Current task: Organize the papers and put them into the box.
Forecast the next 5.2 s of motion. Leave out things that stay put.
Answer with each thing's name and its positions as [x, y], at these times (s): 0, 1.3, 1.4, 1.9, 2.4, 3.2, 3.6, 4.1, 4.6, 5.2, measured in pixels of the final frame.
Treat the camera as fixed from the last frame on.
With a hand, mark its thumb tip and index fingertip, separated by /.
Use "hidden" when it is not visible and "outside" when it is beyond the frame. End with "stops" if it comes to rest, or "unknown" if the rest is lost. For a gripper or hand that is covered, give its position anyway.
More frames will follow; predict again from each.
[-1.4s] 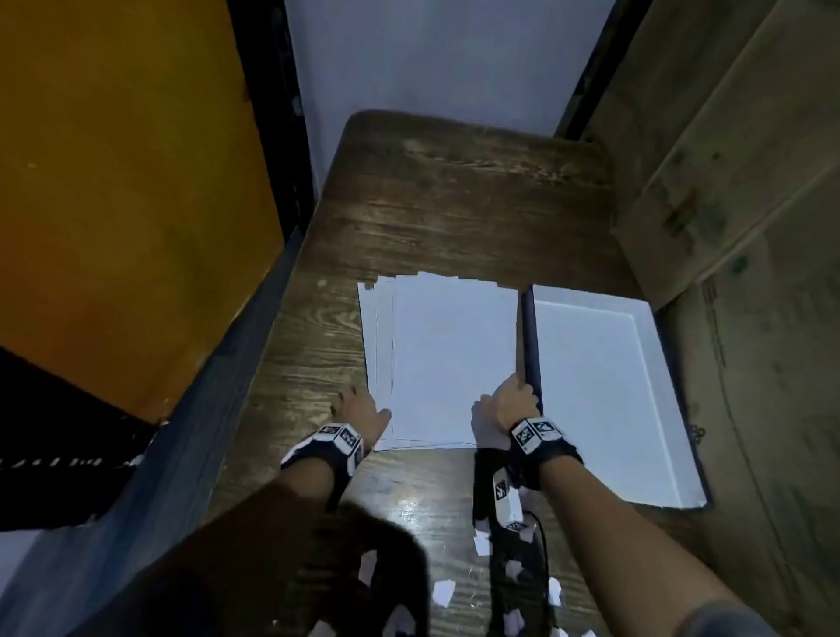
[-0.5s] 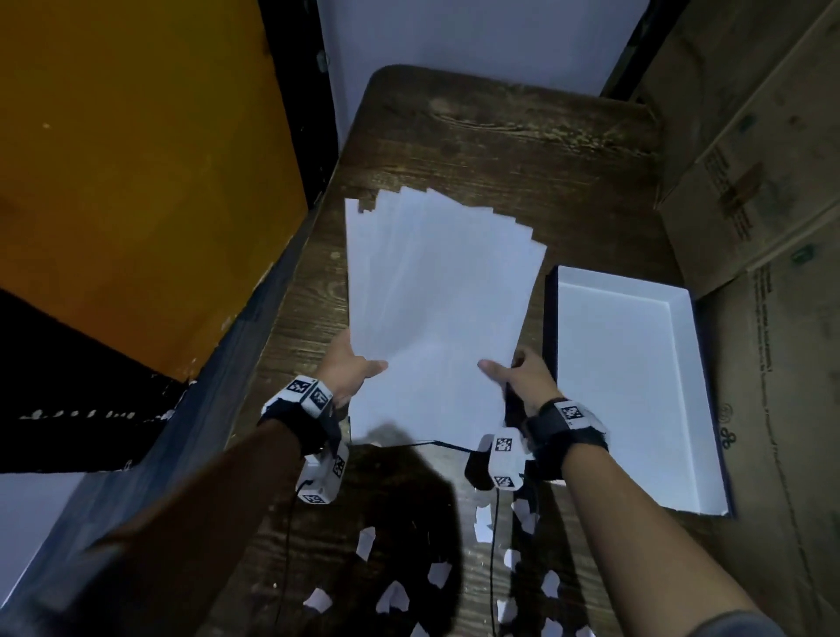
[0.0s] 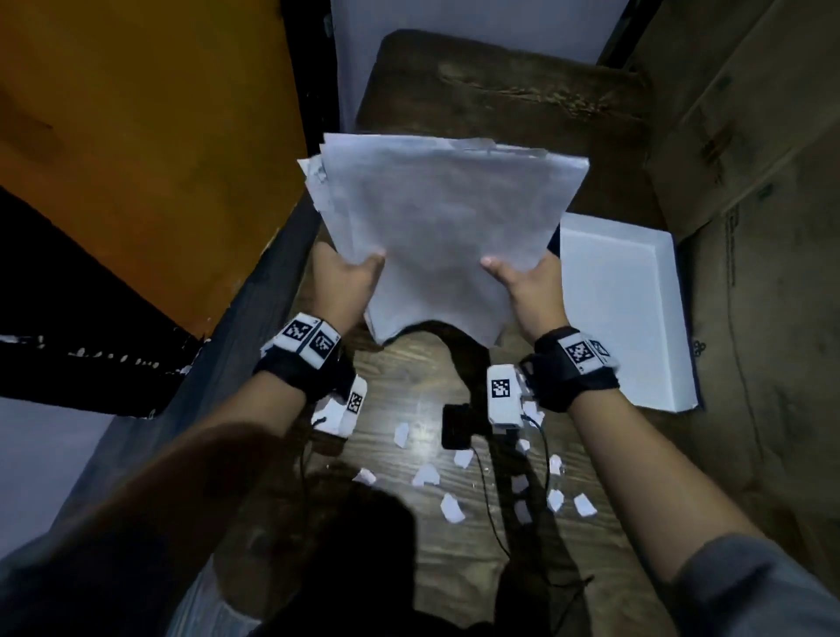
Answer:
stack of white paper sheets: [442, 234] [409, 307] [407, 307] [414, 303] [401, 286] [402, 343] [396, 298] [407, 298] [403, 265] [408, 254]
left hand: [382, 254]/[375, 250] [337, 318]/[360, 269] [340, 316]/[361, 272] [372, 287]/[378, 278] [313, 295]/[311, 270] [306, 340]/[307, 314] [298, 311]/[282, 286] [323, 296]/[317, 280] [396, 222]/[401, 193] [348, 250]/[327, 224]
right hand: [485, 261]/[498, 239] [462, 317]/[464, 282] [457, 317]/[458, 284] [458, 273]/[450, 277] [487, 308]/[504, 282] [499, 337]/[498, 319] [495, 317]/[498, 299] [484, 346]/[487, 331] [437, 266]/[450, 224] [450, 266]/[461, 244]

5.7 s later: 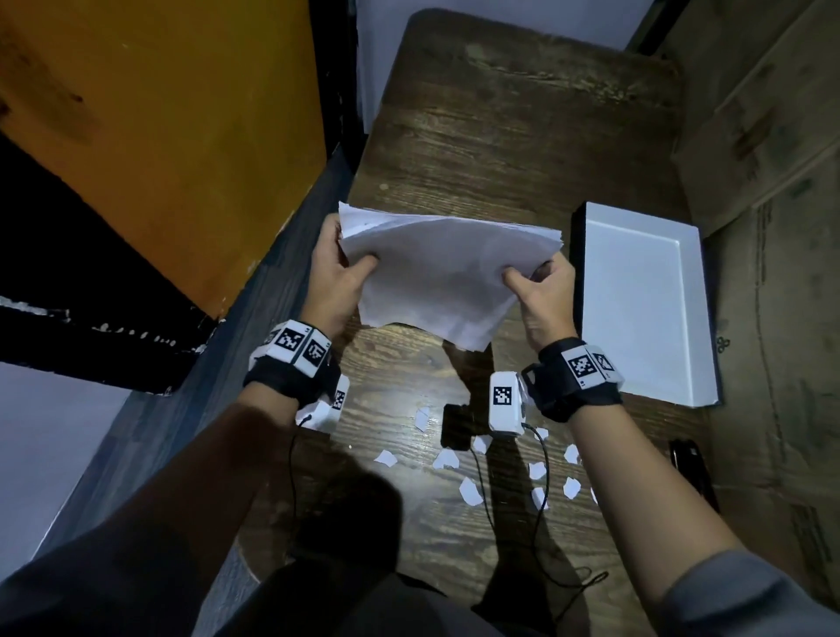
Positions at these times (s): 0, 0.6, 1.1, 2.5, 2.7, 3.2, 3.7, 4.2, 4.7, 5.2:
stack of white paper sheets: [444, 273] [451, 270] [449, 266] [442, 296] [441, 297] [440, 291] [432, 286] [433, 288] [438, 288] [439, 293]
black stapler: [692, 470] [692, 470] [692, 470] [700, 436] [698, 449] [658, 360] [544, 153] [509, 159] [507, 161] [516, 166]
left hand: [374, 262]/[371, 221] [386, 271]/[371, 240] [393, 253]/[371, 220] [436, 250]/[429, 221] [437, 252]/[428, 217] [425, 243]/[427, 208] [416, 246]/[417, 206] [417, 245]/[420, 206] [432, 249]/[436, 202] [431, 256]/[437, 203]
right hand: [499, 272]/[512, 242] [497, 290]/[506, 270] [501, 276]/[508, 259] [672, 445]/[697, 436] [677, 465]/[700, 456] [620, 367]/[642, 354] [492, 159]/[523, 153] [473, 154]/[492, 156] [474, 149]/[479, 156] [483, 152]/[490, 158]

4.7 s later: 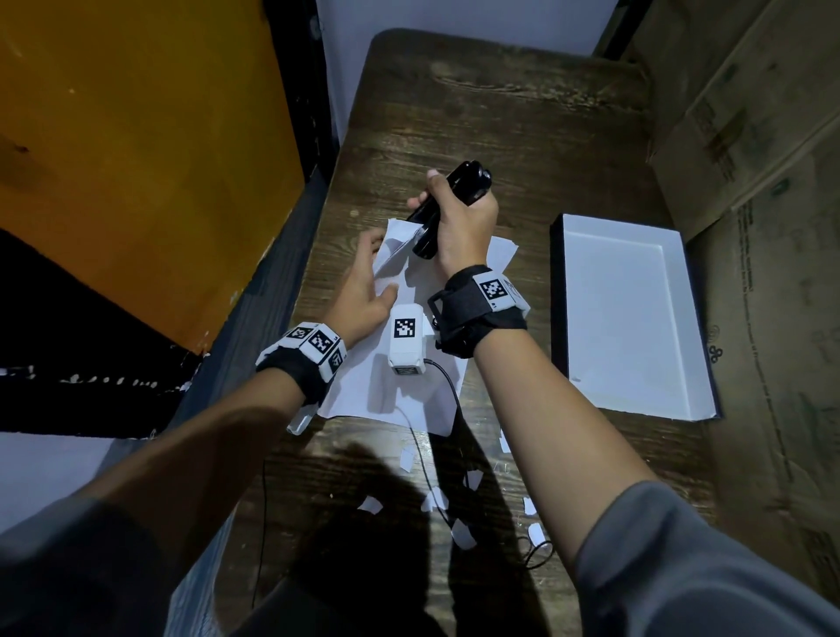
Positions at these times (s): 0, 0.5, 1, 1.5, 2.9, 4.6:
stack of white paper sheets: [407, 326] [409, 331] [412, 331] [407, 337] [427, 296] [623, 312]
black stapler: [449, 206] [459, 211] [453, 209] [448, 210] [685, 496] [692, 516]
left hand: [398, 284]/[396, 236] [398, 292]/[398, 237] [401, 293]/[396, 230] [404, 290]/[399, 265] [395, 256]/[390, 227] [586, 324]/[559, 297]
right hand: [431, 179]/[437, 186] [441, 182]/[449, 188] [437, 180]/[444, 185] [436, 179]/[442, 192] [681, 505]/[701, 496] [659, 347]/[679, 330]

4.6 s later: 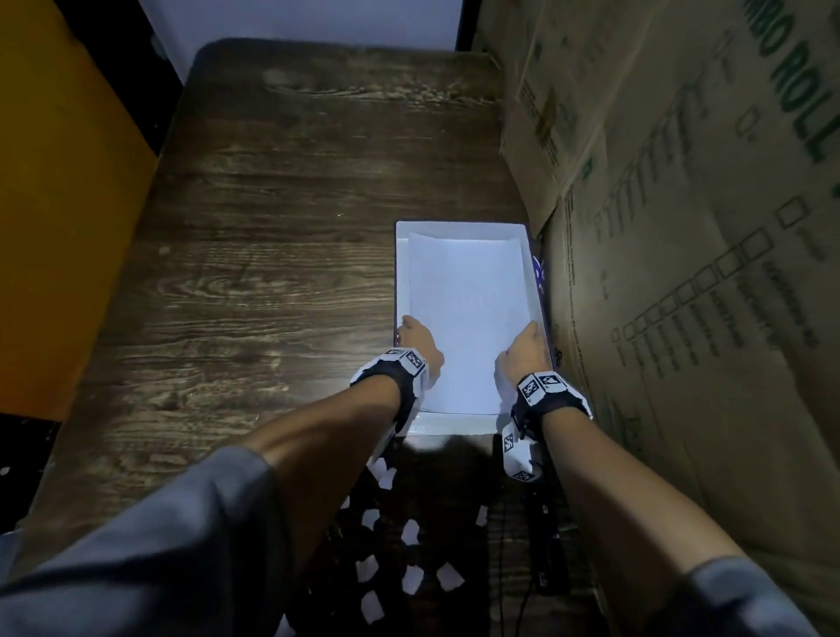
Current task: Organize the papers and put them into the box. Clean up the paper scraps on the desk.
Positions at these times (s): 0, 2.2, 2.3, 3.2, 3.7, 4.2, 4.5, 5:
small beige waste bin: hidden hidden hidden hidden hidden outside outside [14, 587]
bunch of white paper scraps: [391, 545] [391, 545] [391, 545] [384, 530] [380, 522] [353, 535] [349, 532] [350, 523]

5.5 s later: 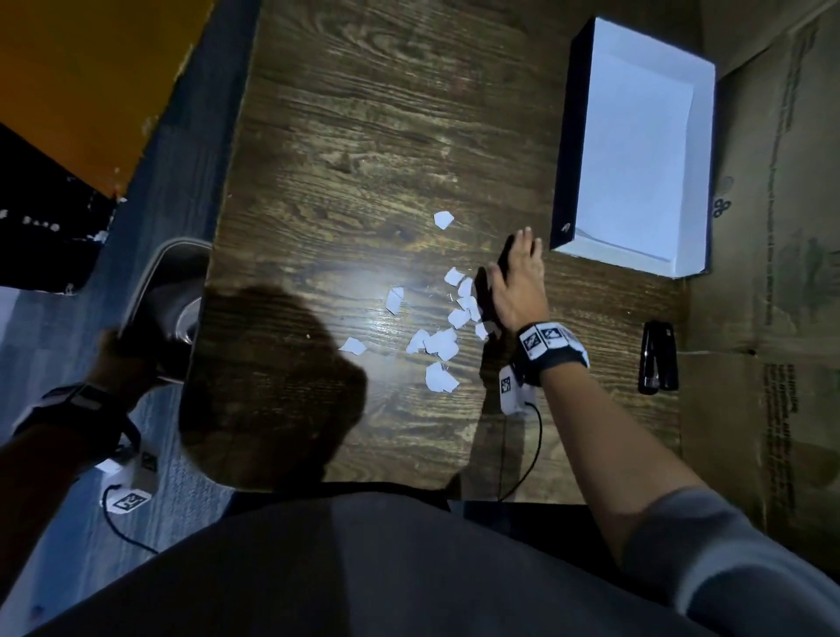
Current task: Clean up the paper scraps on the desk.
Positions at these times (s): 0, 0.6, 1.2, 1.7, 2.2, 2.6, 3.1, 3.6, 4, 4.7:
bunch of white paper scraps: [442, 322] [431, 330] [428, 339] [407, 337] [402, 343] [393, 336] [382, 333] [350, 326] [323, 341] [293, 290]
left hand: [166, 365]/[165, 345] [170, 357]/[169, 339] [162, 358]/[162, 340] [160, 363]/[159, 343] [146, 355]/[141, 338] [176, 357]/[171, 338] [154, 360]/[146, 353] [149, 361]/[147, 340] [147, 362]/[148, 343] [144, 366]/[126, 329]
right hand: [489, 267]/[519, 237] [441, 238]/[461, 202] [487, 327]/[523, 307] [452, 306]/[489, 285] [464, 368]/[502, 345] [386, 365]/[435, 347] [403, 363]/[449, 340] [389, 311]/[431, 288] [347, 334]/[356, 300] [312, 286]/[296, 320]

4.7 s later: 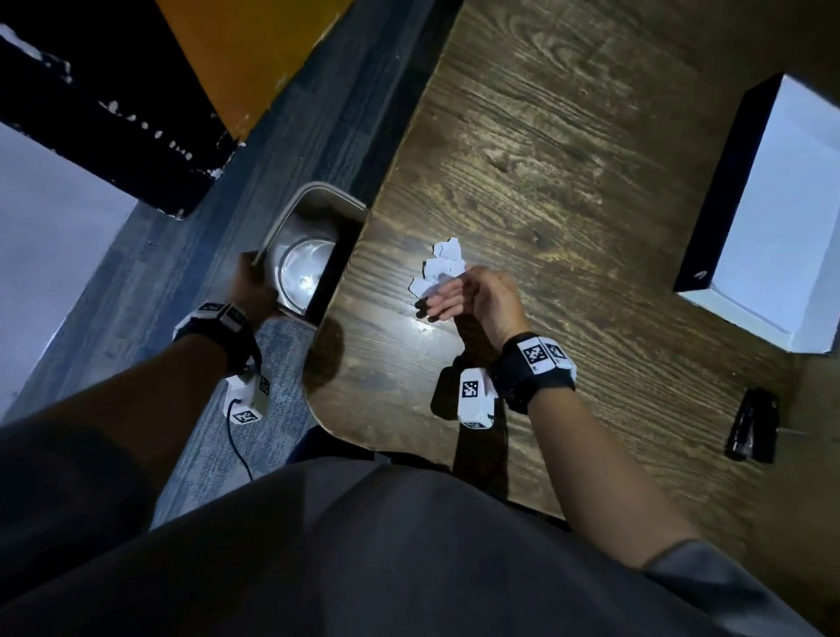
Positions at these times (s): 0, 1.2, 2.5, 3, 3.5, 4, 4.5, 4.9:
bunch of white paper scraps: [440, 269] [414, 293] [415, 293] [415, 293] [415, 293] [410, 289] [348, 259] [324, 271]
left hand: [272, 303]/[268, 266] [259, 300]/[259, 262] [265, 305]/[273, 281] [263, 303]/[266, 279] [258, 304]/[259, 273] [252, 311]/[259, 267] [262, 286]/[273, 270] [269, 281]/[274, 270]
right hand: [461, 270]/[438, 297] [444, 308]/[480, 279] [415, 345]/[448, 317] [423, 399]/[411, 427] [493, 305]/[486, 286] [417, 300]/[462, 279] [329, 278]/[374, 247] [269, 282]/[284, 242]

